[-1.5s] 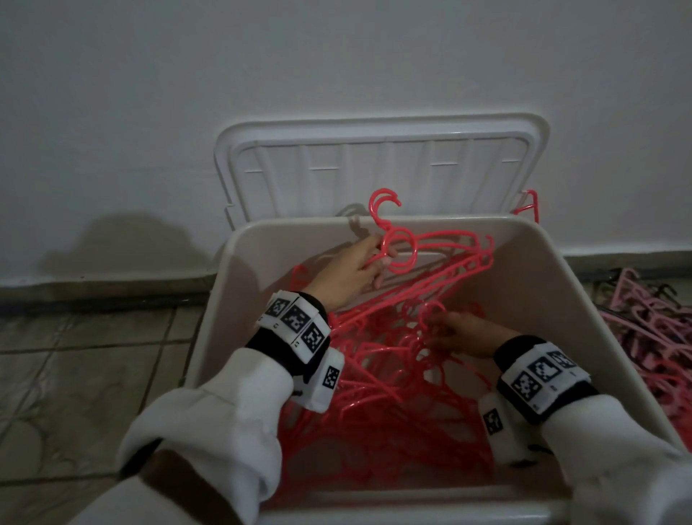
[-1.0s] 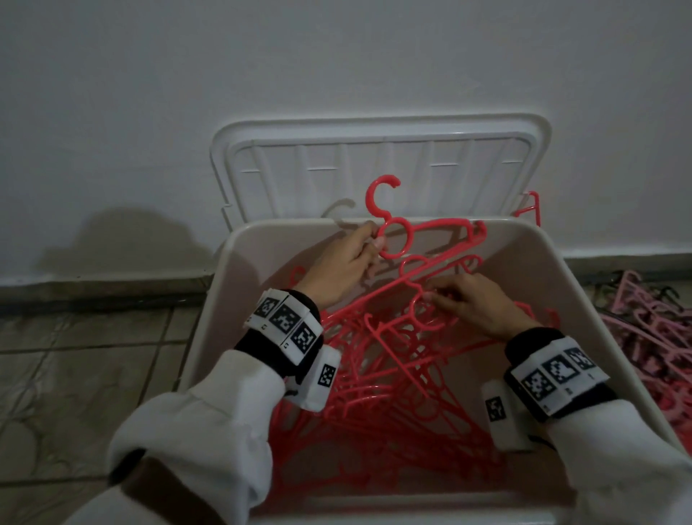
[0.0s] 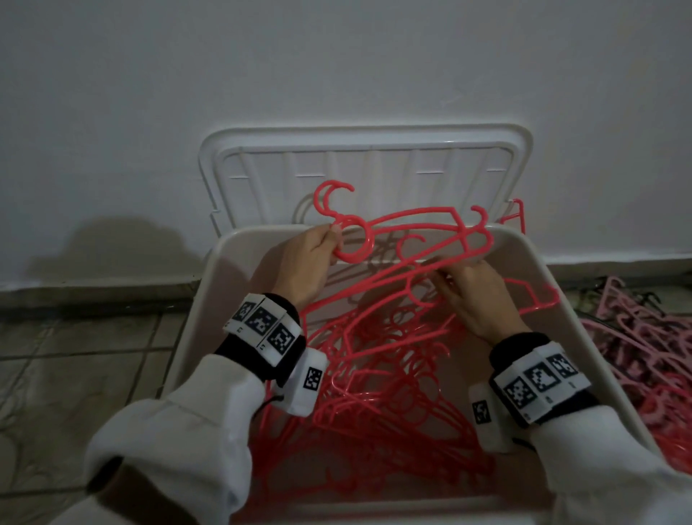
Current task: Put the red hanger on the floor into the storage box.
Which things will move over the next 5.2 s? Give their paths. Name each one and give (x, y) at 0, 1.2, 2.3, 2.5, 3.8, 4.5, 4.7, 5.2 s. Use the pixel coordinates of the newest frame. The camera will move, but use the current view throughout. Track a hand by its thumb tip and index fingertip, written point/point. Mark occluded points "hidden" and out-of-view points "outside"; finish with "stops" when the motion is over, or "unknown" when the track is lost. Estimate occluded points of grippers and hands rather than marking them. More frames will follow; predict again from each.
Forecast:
bunch of red hangers: (362, 258) (387, 302) (352, 282) (353, 283) (354, 288) (352, 282) (347, 281) (357, 285)
red plastic hanger: hidden hidden hidden (437, 395) (447, 397) (449, 368) (448, 364) (425, 293)
left hand: (336, 220)/(342, 250) (387, 269)/(382, 254) (347, 247)/(346, 247) (347, 249)/(346, 250) (351, 254)/(346, 253) (346, 252)/(345, 246) (336, 254)/(337, 258) (345, 262)/(354, 252)
right hand: (425, 269)/(422, 272) (406, 277)/(403, 286) (443, 375)/(437, 378) (439, 367)/(436, 361) (442, 377)/(436, 366) (442, 328)/(434, 330) (440, 320)/(429, 321) (417, 252)/(421, 249)

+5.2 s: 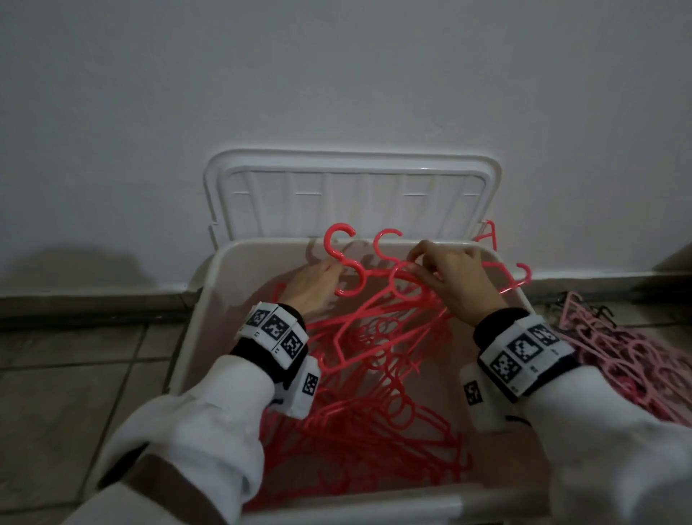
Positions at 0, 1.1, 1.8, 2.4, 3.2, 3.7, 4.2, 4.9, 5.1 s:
bunch of red hangers: (348, 294) (342, 277) (346, 282) (364, 304) (358, 294) (360, 297) (360, 292) (366, 294) (365, 294)
red plastic hanger: hidden (390, 356) (391, 348) (378, 312) hidden hidden hidden hidden hidden
red plastic hanger: hidden (389, 424) (389, 424) (389, 424) (389, 424) (389, 416) (436, 401) (377, 294) hidden
left hand: (339, 273)/(346, 264) (343, 253)/(343, 264) (352, 258)/(346, 271) (357, 295)/(360, 299) (361, 284)/(367, 280) (366, 282)/(368, 278) (364, 276)/(364, 276) (375, 287)/(380, 281) (367, 285)/(376, 279)
right hand: (404, 264)/(407, 262) (398, 353)/(387, 337) (397, 325)/(402, 339) (381, 271)/(383, 285) (407, 391)/(413, 393) (406, 394)/(411, 401) (431, 369)/(441, 377) (376, 279)/(379, 277) (376, 278)/(385, 260)

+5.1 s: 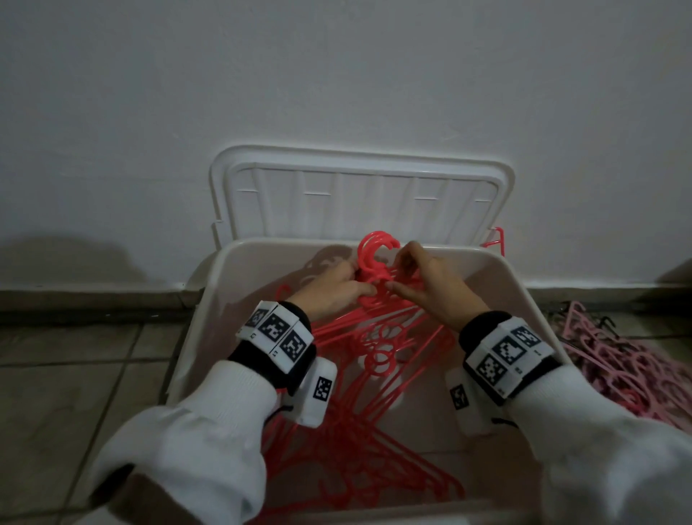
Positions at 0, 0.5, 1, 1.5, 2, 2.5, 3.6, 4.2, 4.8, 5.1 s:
bunch of red hangers: (374, 300) (371, 292) (343, 284) (344, 280) (349, 281) (349, 284) (353, 285) (357, 282) (357, 294) (357, 301)
red plastic hanger: hidden hidden (386, 361) (389, 367) (395, 362) (409, 357) (422, 344) (393, 294) hidden hidden
left hand: (375, 291)/(385, 284) (378, 277)/(368, 265) (344, 257)/(332, 256) (344, 253)/(333, 255) (348, 256)/(336, 261) (350, 257)/(340, 264) (352, 258)/(342, 263) (372, 260)/(377, 263) (366, 272)/(357, 266) (364, 280)/(356, 270)
right hand: (386, 284)/(395, 265) (380, 271)/(381, 280) (408, 297)/(412, 285) (389, 347)/(386, 332) (393, 328)/(387, 322) (400, 321)/(393, 320) (419, 323)/(407, 315) (392, 270)/(390, 260) (360, 277)/(363, 268) (364, 283)/(362, 283)

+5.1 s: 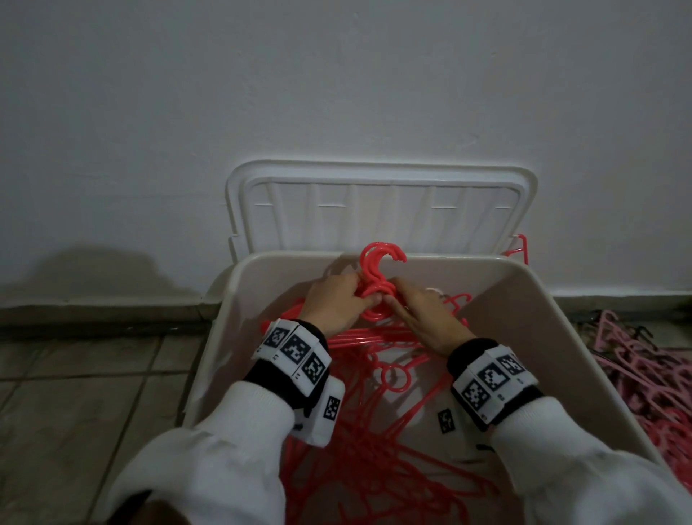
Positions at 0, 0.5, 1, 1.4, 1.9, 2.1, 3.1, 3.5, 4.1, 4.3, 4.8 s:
bunch of red hangers: (374, 314) (365, 295) (358, 297) (354, 301) (357, 304) (358, 302) (359, 290) (361, 290) (358, 302) (364, 301) (379, 299)
red plastic hanger: hidden (399, 333) (399, 333) (410, 336) (420, 343) (431, 332) (436, 350) (452, 340) (430, 338) (441, 317) (413, 286)
left hand: (382, 292)/(372, 281) (369, 275)/(361, 275) (363, 270)/(353, 268) (360, 272)/(350, 269) (362, 277)/(358, 264) (362, 275)/(357, 264) (362, 258)/(354, 255) (364, 258)/(356, 257) (369, 283)/(364, 278) (363, 281)/(366, 282) (374, 278)/(383, 283)
right hand: (381, 295)/(379, 295) (430, 273)/(421, 273) (437, 309)/(434, 290) (437, 308)/(437, 302) (437, 318)/(441, 316) (455, 302)/(465, 313) (469, 333)/(478, 334) (473, 311)/(486, 320) (466, 299)/(473, 322) (478, 290)/(487, 328) (434, 310)/(425, 308)

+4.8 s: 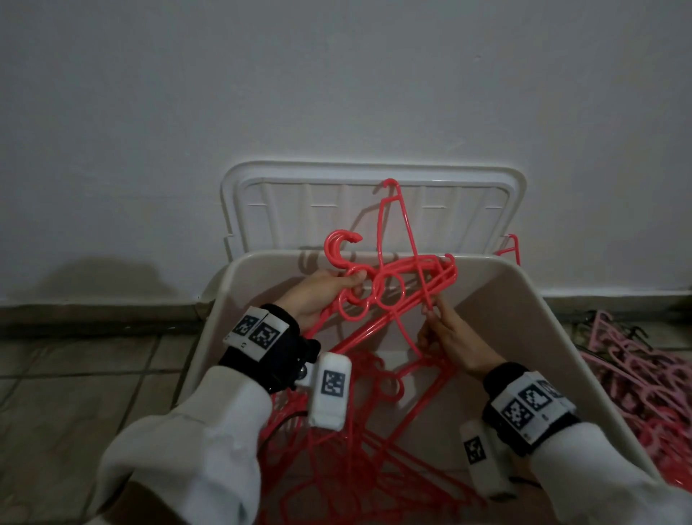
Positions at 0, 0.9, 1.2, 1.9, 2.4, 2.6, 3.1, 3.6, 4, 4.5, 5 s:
bunch of red hangers: (370, 297) (380, 297) (382, 299) (378, 309) (393, 316) (396, 312) (380, 302) (368, 300) stops
red plastic hanger: (402, 284) (390, 307) (391, 308) hidden hidden hidden hidden hidden hidden hidden hidden
red plastic hanger: (402, 397) (402, 397) (402, 397) (402, 397) (402, 397) (402, 397) (402, 397) (397, 399) (408, 395) (434, 373) (445, 354)
left hand: (365, 277)/(374, 281) (387, 295)/(391, 285) (385, 309)/(388, 294) (392, 310)/(388, 299) (395, 321)/(399, 309) (404, 311)/(408, 304) (387, 294)/(381, 280) (387, 294)/(374, 285) (386, 294)/(374, 286) (387, 290)/(372, 280) (383, 279)/(374, 283)
right hand: (424, 308)/(416, 306) (369, 354)/(363, 364) (389, 318)/(379, 345) (384, 331)/(383, 353) (409, 310)/(391, 317) (413, 303)/(391, 313) (394, 339)/(382, 336) (385, 383)/(390, 371) (401, 367)/(399, 365) (417, 340)/(407, 337) (437, 330)/(426, 321)

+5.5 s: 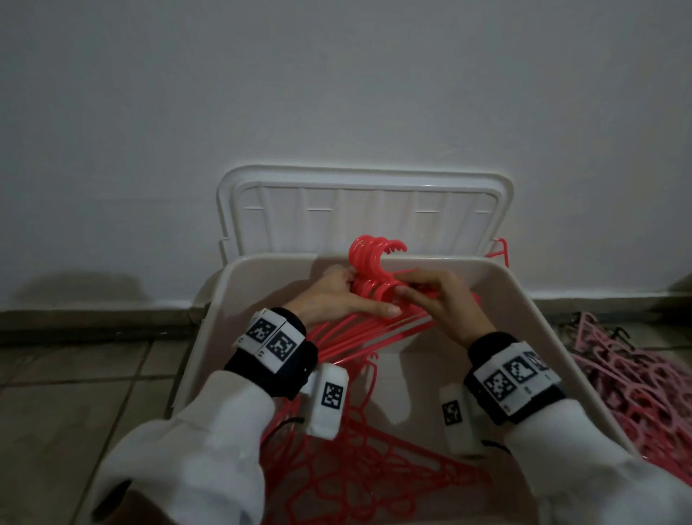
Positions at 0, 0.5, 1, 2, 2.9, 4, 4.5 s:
bunch of red hangers: (376, 307) (373, 311) (363, 317) (337, 303) (335, 297) (362, 303) (363, 299)
red plastic hanger: hidden hidden hidden (317, 388) (385, 347) (385, 366) (383, 365)
left hand: (397, 313)/(392, 286) (378, 316)/(379, 297) (365, 318)/(368, 305) (336, 311)/(330, 281) (333, 301)/(329, 270) (361, 306)/(355, 282) (362, 302)/(359, 276)
right hand: (393, 289)/(385, 280) (383, 296)/(390, 283) (376, 305)/(382, 292) (307, 378)/(304, 369) (401, 372)/(408, 388) (401, 381)/(399, 383) (404, 380)/(397, 378)

